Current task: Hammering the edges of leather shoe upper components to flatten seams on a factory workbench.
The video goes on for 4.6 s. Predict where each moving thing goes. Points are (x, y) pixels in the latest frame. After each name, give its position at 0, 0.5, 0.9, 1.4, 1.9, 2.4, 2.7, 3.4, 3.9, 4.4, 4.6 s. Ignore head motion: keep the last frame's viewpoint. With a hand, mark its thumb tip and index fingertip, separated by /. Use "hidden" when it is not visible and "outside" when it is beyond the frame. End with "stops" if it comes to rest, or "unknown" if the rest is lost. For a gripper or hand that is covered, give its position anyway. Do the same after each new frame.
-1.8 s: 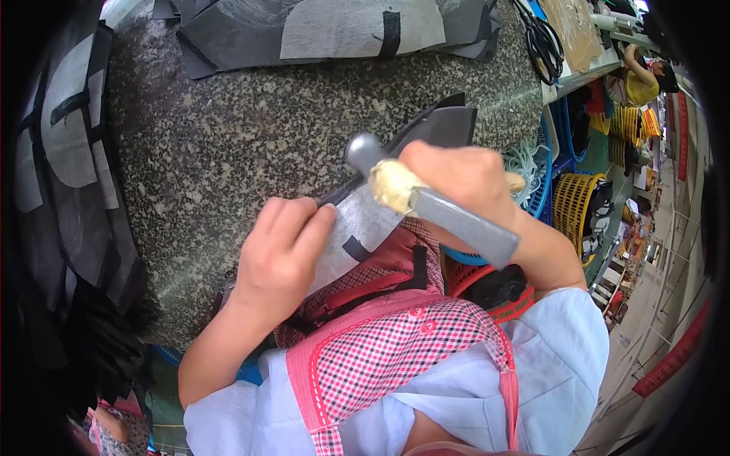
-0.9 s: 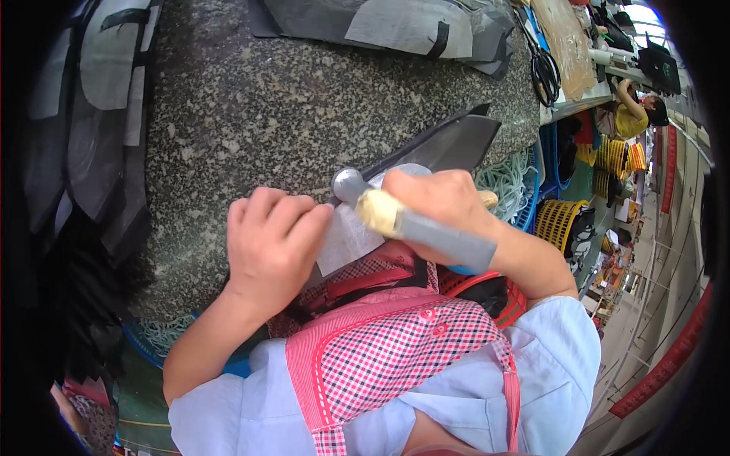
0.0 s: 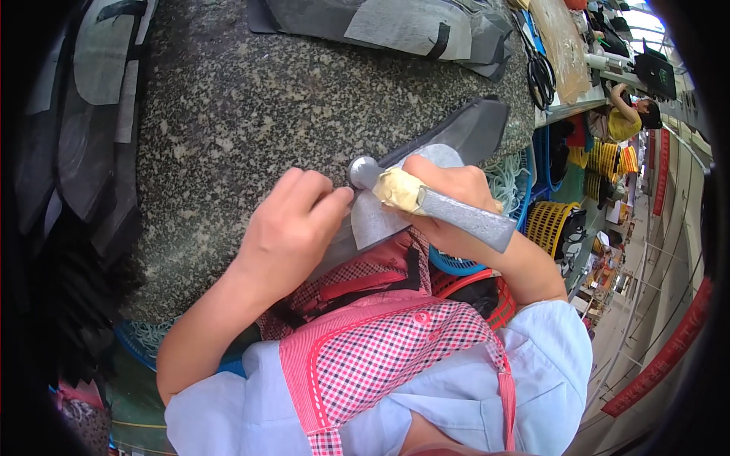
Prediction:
metal hammer with taped wooden handle: (405, 192) (394, 203) (375, 225) (359, 216) (364, 204) (361, 230) (338, 221) (316, 234) (538, 165) (505, 144) (496, 101)
dark leather shoe upper with grey patch and black strip: (394, 199) (397, 193) (388, 192) (382, 201) (373, 201) (363, 207) (369, 204) (368, 213) (419, 193) hidden hidden
left hand: (329, 215)/(340, 194) (312, 226)/(320, 204) (298, 228)/(310, 206) (277, 232)/(291, 209) (268, 238)/(279, 215) (271, 235)/(274, 215) (268, 236)/(265, 215) (274, 249)/(265, 235) (346, 203)/(380, 176) unknown
right hand: (394, 209)/(411, 189) (389, 220)/(400, 197) (381, 229)/(397, 205) (372, 224)/(378, 198) (369, 217)/(381, 189) (355, 241)/(360, 209) (353, 234)/(351, 203) (325, 231)/(336, 208) (466, 178)/(486, 131) (464, 156)/(470, 143) (481, 111)/(470, 82)

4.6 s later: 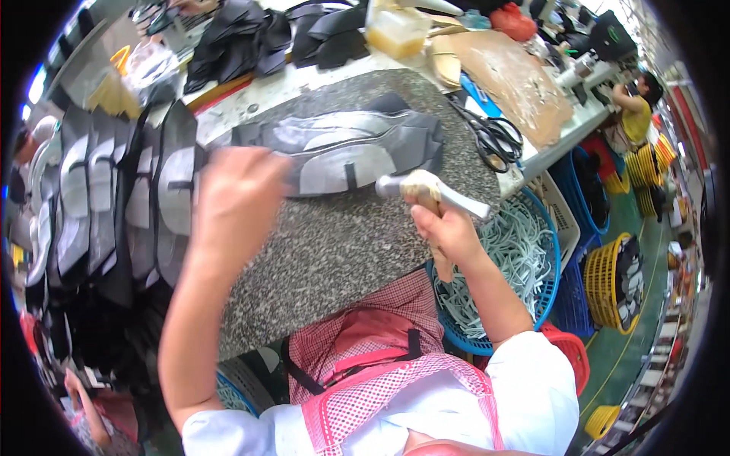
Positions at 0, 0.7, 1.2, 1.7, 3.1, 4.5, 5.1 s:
metal hammer with taped wooden handle: (427, 196) (445, 125) (420, 130) (408, 128) (397, 261) (382, 259) (404, 236)
dark leather shoe upper with grey patch and black strip: (340, 170) (333, 178) (337, 173) (133, 175) (336, 308) (347, 315) (359, 288)
left hand: (278, 187)/(281, 166) (388, 162)/(392, 154) (396, 171)/(404, 162) (149, 189)/(135, 169) (351, 262)/(359, 249) (343, 291)/(347, 274) (348, 271)/(354, 251)
right hand: (410, 211)/(406, 189) (434, 134)/(436, 136) (419, 139)/(416, 131) (403, 144)/(407, 139) (402, 271)/(397, 255) (383, 269)/(387, 252) (386, 250)/(389, 235)

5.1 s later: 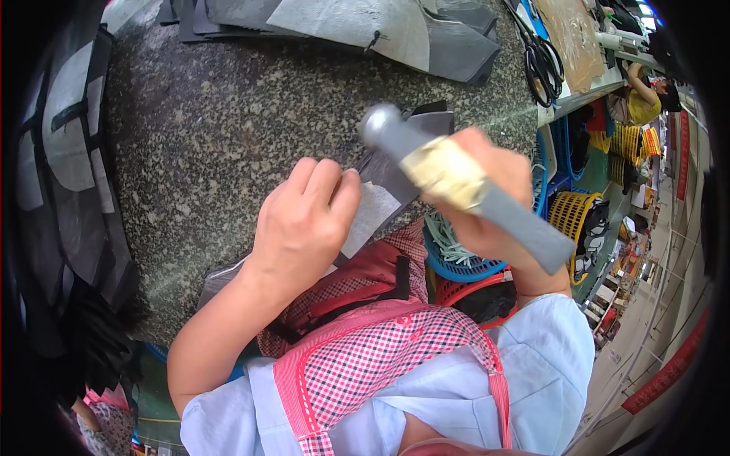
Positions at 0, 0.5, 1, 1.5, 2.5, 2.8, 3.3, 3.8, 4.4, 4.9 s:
metal hammer with taped wooden handle: (447, 174) (393, 205) (388, 201) (371, 214) (332, 253) (388, 209) (381, 255) (333, 265) (338, 250) (333, 248)
dark leather shoe upper with grey patch and black strip: (348, 222) (348, 235) (339, 236) (331, 240) (318, 259) (341, 239) (346, 239) (349, 227) (349, 225) (345, 236)
left hand: (339, 204)/(350, 175) (323, 214)/(336, 194) (309, 231)/(319, 206) (289, 246)/(296, 225) (278, 266)/(280, 254) (292, 258)/(295, 246) (285, 265)/(292, 248) (271, 273)/(277, 252) (229, 258)/(219, 230) (275, 309)/(268, 286)
right hand: (413, 189)/(424, 169) (393, 211)/(403, 190) (381, 217)/(393, 194) (372, 225)/(381, 203) (343, 267)/(344, 244) (367, 229)/(378, 211) (353, 266)/(367, 250) (336, 274)/(343, 251) (337, 264)/(344, 246) (318, 268)/(341, 249)

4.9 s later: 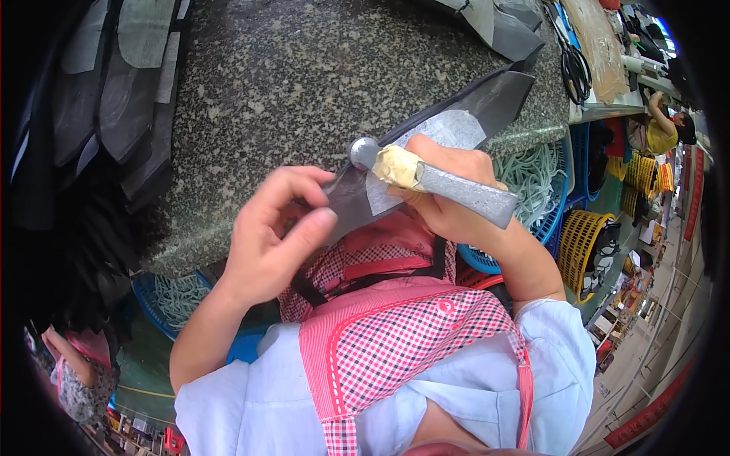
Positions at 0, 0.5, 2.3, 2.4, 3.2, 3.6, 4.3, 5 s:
metal hammer with taped wooden handle: (403, 170) (401, 166) (349, 200) (348, 190) (353, 194) (381, 167) (329, 206) (542, 149)
dark leather shoe upper with grey patch and black strip: (420, 155) (421, 157) (392, 155) (390, 153) (389, 156) (384, 158) (399, 162) hidden
left hand: (332, 226)/(327, 202) (318, 179)/(317, 143) (297, 202)/(299, 179) (297, 201)/(298, 177) (297, 213)/(295, 192) (299, 215)/(301, 198) (305, 215)/(283, 208) unknown
right hand: (383, 190)/(411, 172) (382, 187)/(405, 169) (376, 211)/(375, 178) (378, 211)/(372, 177) (368, 206)/(375, 175) (353, 170)/(379, 150) (346, 201)/(356, 173) (517, 149)/(515, 134)

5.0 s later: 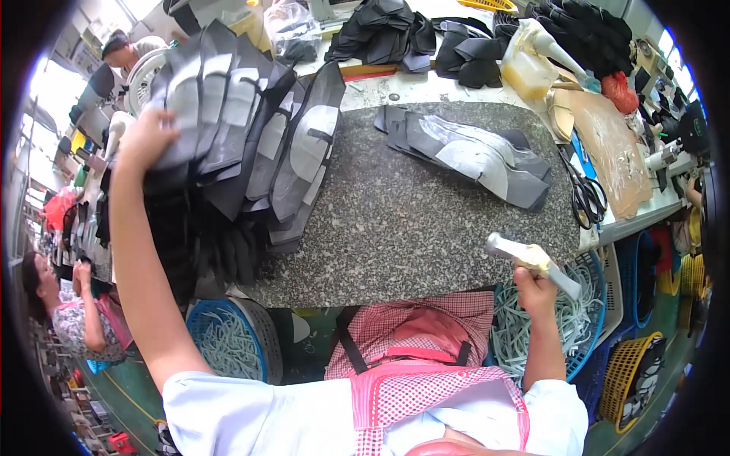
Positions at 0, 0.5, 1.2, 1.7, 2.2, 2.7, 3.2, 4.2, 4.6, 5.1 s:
metal hammer with taped wooden handle: (532, 260) (539, 229) (535, 155) (529, 151) (532, 148) (488, 262) (495, 269) (506, 255) (483, 256) (472, 256)
dark leather shoe upper with grey patch and black strip: (173, 114) (218, 66) (218, 66) (218, 66) hidden hidden hidden hidden hidden hidden
dark leather shoe upper with grey patch: (470, 163) (470, 163) (463, 148) (496, 152) (461, 207) (413, 273) (415, 283) (427, 276) (426, 280) (420, 282)
left hand: (172, 125)/(167, 110) (475, 200)/(495, 175) (496, 180)/(512, 171) (493, 123)/(492, 139) unknown
right hand: (510, 262)/(512, 253) (525, 234)/(526, 223) (530, 158)/(526, 156) (525, 156)/(524, 156) (525, 154)/(525, 154) (486, 274)/(495, 264) (491, 279)/(498, 266) (485, 260)/(495, 249) (479, 263)/(489, 253) (474, 266)/(482, 252)

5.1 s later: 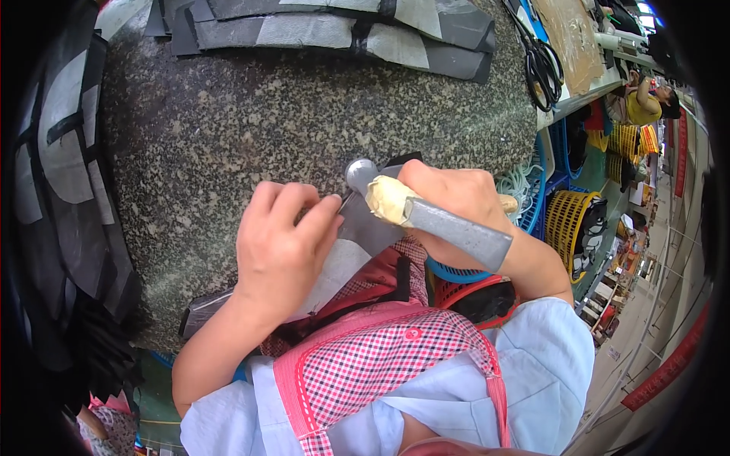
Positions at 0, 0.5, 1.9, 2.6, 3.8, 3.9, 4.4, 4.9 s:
metal hammer with taped wooden handle: (395, 202) (398, 203) (396, 217) (370, 240) (333, 276) (344, 292) (465, 294) (396, 288)
dark leather shoe upper with grey patch: (319, 271) (323, 270) (337, 250) (325, 268) (310, 283) (309, 287) (361, 240) (368, 234)
left hand: (326, 225)/(337, 194) (323, 239)/(335, 212) (316, 247)/(321, 223) (299, 260)/(309, 237) (275, 284)/(275, 270) (276, 286)/(277, 273) (310, 262)/(316, 239) (295, 266)/(305, 249)
right hand: (400, 216)/(412, 195) (406, 217)/(415, 192) (398, 233)/(411, 206) (374, 250)/(387, 227) (336, 279)/(349, 265) (330, 288)/(345, 274) (381, 279)/(406, 254) (369, 267)/(390, 255)

